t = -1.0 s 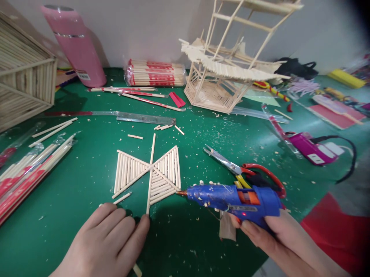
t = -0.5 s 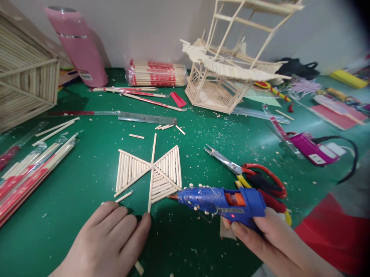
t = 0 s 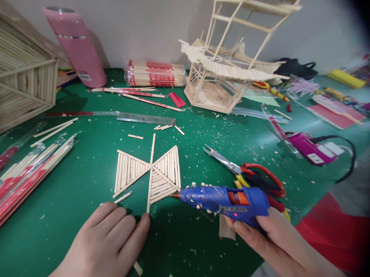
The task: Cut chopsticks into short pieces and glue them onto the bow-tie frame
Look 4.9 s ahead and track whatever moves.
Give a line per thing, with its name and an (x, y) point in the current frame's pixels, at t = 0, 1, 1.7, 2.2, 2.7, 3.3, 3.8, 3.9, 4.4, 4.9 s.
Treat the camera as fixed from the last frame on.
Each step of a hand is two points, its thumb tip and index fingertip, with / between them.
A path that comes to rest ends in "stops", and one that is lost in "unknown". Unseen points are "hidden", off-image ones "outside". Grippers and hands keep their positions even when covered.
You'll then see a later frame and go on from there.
blue hot glue gun: (227, 200) (233, 198) (235, 201) (255, 154) (243, 138) (244, 141) stops
short chopstick piece: (138, 269) (137, 268) (138, 267) (138, 265) (151, 225) (172, 251) (163, 203) (162, 202) stops
left hand: (134, 232)/(147, 216) (135, 235)/(148, 217) (138, 238)/(148, 217) (137, 237)/(149, 215) (142, 236)/(148, 208) (160, 264)/(163, 261) (149, 218)/(149, 212) (150, 216)/(150, 211) (149, 216)/(151, 211) (149, 218)/(152, 214)
right hand: (234, 226)/(226, 222) (240, 223)/(231, 211) (239, 226)/(228, 212) (256, 171)/(267, 184) (257, 153)/(255, 145) (187, 249)/(182, 248) (186, 197)/(180, 202) (185, 196)/(179, 201) (184, 196)/(178, 201) (183, 196)/(173, 198)

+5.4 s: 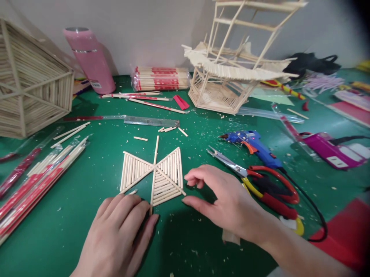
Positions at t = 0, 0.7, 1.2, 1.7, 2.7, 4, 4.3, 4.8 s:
short chopstick piece: (167, 199) (177, 193) (172, 195) (168, 198) stops
left hand: (152, 215)/(153, 209) (175, 199)/(176, 202) (176, 195)/(174, 201) (164, 205)/(158, 183) (156, 206)/(159, 190) (154, 207)/(159, 190) (155, 204)/(162, 197) (153, 204)/(159, 197)
right hand: (187, 195)/(185, 184) (187, 193)/(186, 195) (188, 194)/(191, 200) stops

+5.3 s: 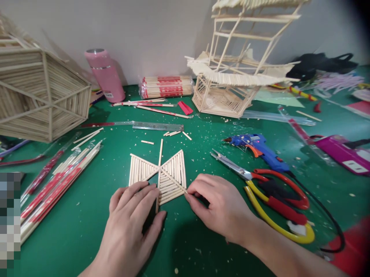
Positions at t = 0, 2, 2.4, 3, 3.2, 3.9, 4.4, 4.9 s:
short chopstick offcut: hidden (127, 205) (127, 205) (137, 193) (136, 206) (113, 173) stops
right hand: (190, 193)/(192, 200) outside/(217, 222) (276, 182)/(230, 157) (269, 187)/(257, 172) (254, 183)/(242, 170) (200, 192)/(194, 179) (192, 195)/(191, 201) (183, 199)/(182, 202)

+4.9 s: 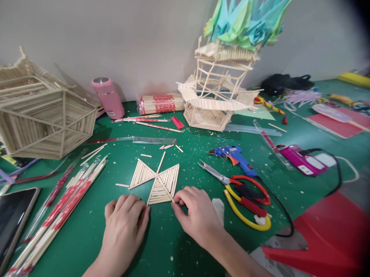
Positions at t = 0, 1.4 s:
bow-tie stick frame: (157, 175) (160, 184)
left hand: (148, 206)/(147, 211) (153, 215)/(158, 208)
right hand: (177, 203)/(176, 206) (187, 187)/(184, 186)

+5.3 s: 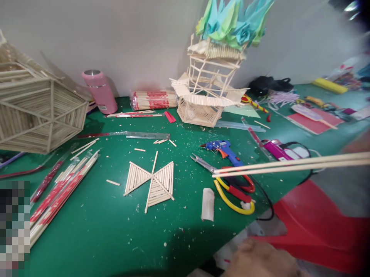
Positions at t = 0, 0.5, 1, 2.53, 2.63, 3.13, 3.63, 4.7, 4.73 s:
long wooden chopstick: hidden (208, 201) (147, 183) (101, 246) (105, 246) (106, 225) (110, 223) (113, 225) (113, 225)
long wooden chopstick: hidden (209, 204) (201, 152) (177, 125) stops

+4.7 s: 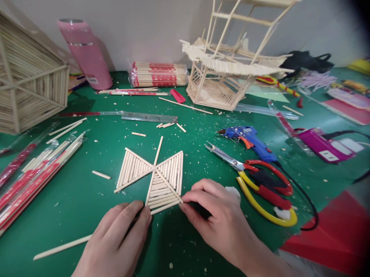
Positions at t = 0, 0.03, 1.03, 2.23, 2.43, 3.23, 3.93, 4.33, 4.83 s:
long wooden chopstick: (92, 237) (93, 237) (95, 229) (93, 228) (92, 228) (87, 231) (86, 232) (85, 232) (88, 231)
left hand: (141, 229)/(149, 211) (140, 230)/(149, 211) (144, 218)/(148, 212) (143, 217)/(146, 213) stops

